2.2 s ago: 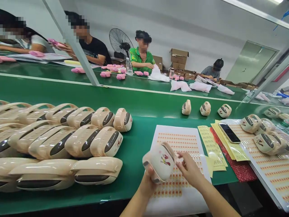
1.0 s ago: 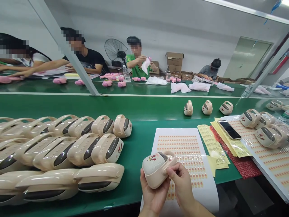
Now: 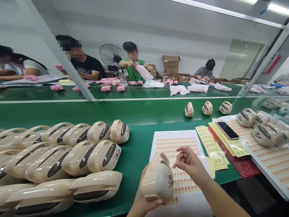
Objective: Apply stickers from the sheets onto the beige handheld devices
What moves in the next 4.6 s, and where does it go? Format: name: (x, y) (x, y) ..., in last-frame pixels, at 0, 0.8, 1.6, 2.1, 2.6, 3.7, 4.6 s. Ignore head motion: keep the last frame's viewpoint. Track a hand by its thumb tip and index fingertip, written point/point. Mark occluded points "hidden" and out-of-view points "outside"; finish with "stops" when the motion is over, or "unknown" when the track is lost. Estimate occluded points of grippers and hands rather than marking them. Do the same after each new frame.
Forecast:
beige handheld device: (158, 180) (161, 188) (166, 164) (177, 111) (184, 109) stops
beige handheld device: (119, 132) (119, 132) (119, 132) (119, 132) (118, 132) (150, 170) (156, 174)
left hand: (159, 196)/(154, 164) (167, 206)/(159, 167) (155, 172)/(153, 157) unknown
right hand: (174, 163)/(177, 152) (168, 179)/(164, 170) (170, 140)/(173, 148) (174, 106)/(176, 104) (122, 127)/(117, 128) (176, 200)/(172, 198) (168, 171)/(170, 178)

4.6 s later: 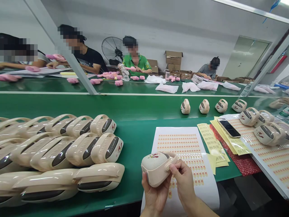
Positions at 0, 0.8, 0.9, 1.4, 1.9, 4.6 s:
beige handheld device: (158, 168) (159, 168) (159, 168) (164, 179) (164, 183) (185, 107)
beige handheld device: (99, 177) (99, 177) (99, 177) (99, 177) (99, 177) (143, 163)
left hand: (145, 173)/(154, 161) (142, 170)/(156, 160) (144, 169)/(158, 159) (165, 196)/(161, 162) (165, 199)/(164, 165) unknown
right hand: (170, 165)/(171, 172) (169, 163)/(175, 148) (168, 161)/(175, 148) (170, 170)/(166, 158) (171, 174)/(165, 167) (151, 148)/(148, 154)

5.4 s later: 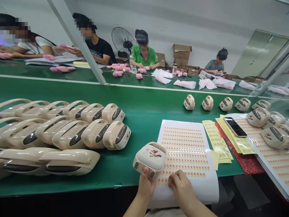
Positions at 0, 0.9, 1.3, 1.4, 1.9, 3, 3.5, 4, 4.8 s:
beige handheld device: (150, 159) (157, 162) (158, 163) (158, 163) (164, 174) (164, 171) (179, 106) (191, 103) (191, 103)
beige handheld device: (116, 136) (116, 136) (116, 136) (116, 136) (116, 136) (116, 136) (116, 136) (116, 136) (153, 154)
left hand: (146, 165)/(148, 153) (140, 164)/(154, 154) (142, 164)/(157, 156) (142, 164)/(158, 156) (166, 186)/(162, 157) (164, 185)/(163, 155) unknown
right hand: (172, 183)/(168, 183) (168, 162)/(170, 164) (171, 158)/(178, 157) (176, 153)/(182, 152) (170, 168)/(170, 154) (167, 164)/(165, 146) (181, 104)/(182, 106) (143, 114)/(136, 110) (167, 151)/(164, 152)

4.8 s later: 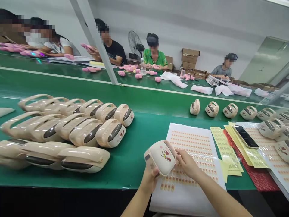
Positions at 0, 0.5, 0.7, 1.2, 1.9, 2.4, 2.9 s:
beige handheld device: (161, 158) (158, 168) (158, 167) (165, 171) (165, 169) (169, 174) (174, 181)
left hand: (157, 165)/(157, 149) (158, 174)/(155, 161) (155, 172)/(152, 161) (150, 171)/(161, 163) (151, 170)/(162, 161) (170, 194)/(161, 161) (167, 196)/(168, 173)
right hand: (174, 156)/(171, 157) (173, 194)/(169, 186) (172, 193)/(168, 193) (178, 171)/(178, 173) (173, 168)/(180, 172) (192, 161)/(195, 153) (180, 174)/(184, 163)

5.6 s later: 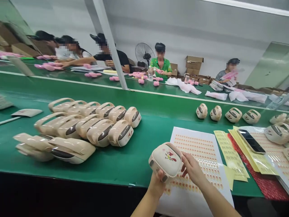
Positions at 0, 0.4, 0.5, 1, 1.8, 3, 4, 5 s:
beige handheld device: (166, 160) (162, 161) (162, 161) (166, 168) (169, 167) (198, 110) (205, 111) (205, 111)
beige handheld device: (71, 150) (71, 150) (71, 150) (71, 150) (71, 150) (71, 150) (163, 156) (169, 157)
left hand: (161, 170)/(166, 156) (160, 163)/(161, 154) (160, 164)/(161, 154) (151, 166)/(162, 158) (171, 181)/(162, 156) (75, 148)/(43, 155) (150, 171)/(142, 157) (160, 154)/(169, 148)
right hand: (181, 157)/(177, 159) (168, 191)/(163, 184) (168, 192)/(161, 192) (182, 168)/(183, 178) (194, 158)/(196, 148) (199, 107)/(211, 102) (170, 144)/(176, 127) (182, 156)/(187, 150)

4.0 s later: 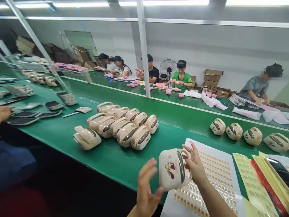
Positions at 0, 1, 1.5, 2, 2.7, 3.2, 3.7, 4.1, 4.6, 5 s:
beige handheld device: (174, 169) (179, 172) (176, 172) (175, 175) (179, 190) (179, 189) (179, 190) (178, 188) (172, 174) (172, 174)
left hand: (163, 185)/(158, 168) (173, 168)/(182, 164) (172, 167)/(180, 162) (173, 170)/(182, 164) (185, 212)/(186, 173) (185, 210)/(187, 174) (184, 211)/(187, 175) (181, 210)/(179, 171) (169, 165)/(181, 166) (169, 163)/(178, 162)
right hand: (184, 159)/(190, 141) (195, 176)/(202, 171) (193, 176)/(196, 170) (193, 172)/(200, 157) (193, 178)/(194, 185) (195, 181)/(193, 187) (185, 197)/(197, 163) (195, 173)/(192, 162) (195, 182)/(191, 179) (194, 179)/(188, 176)

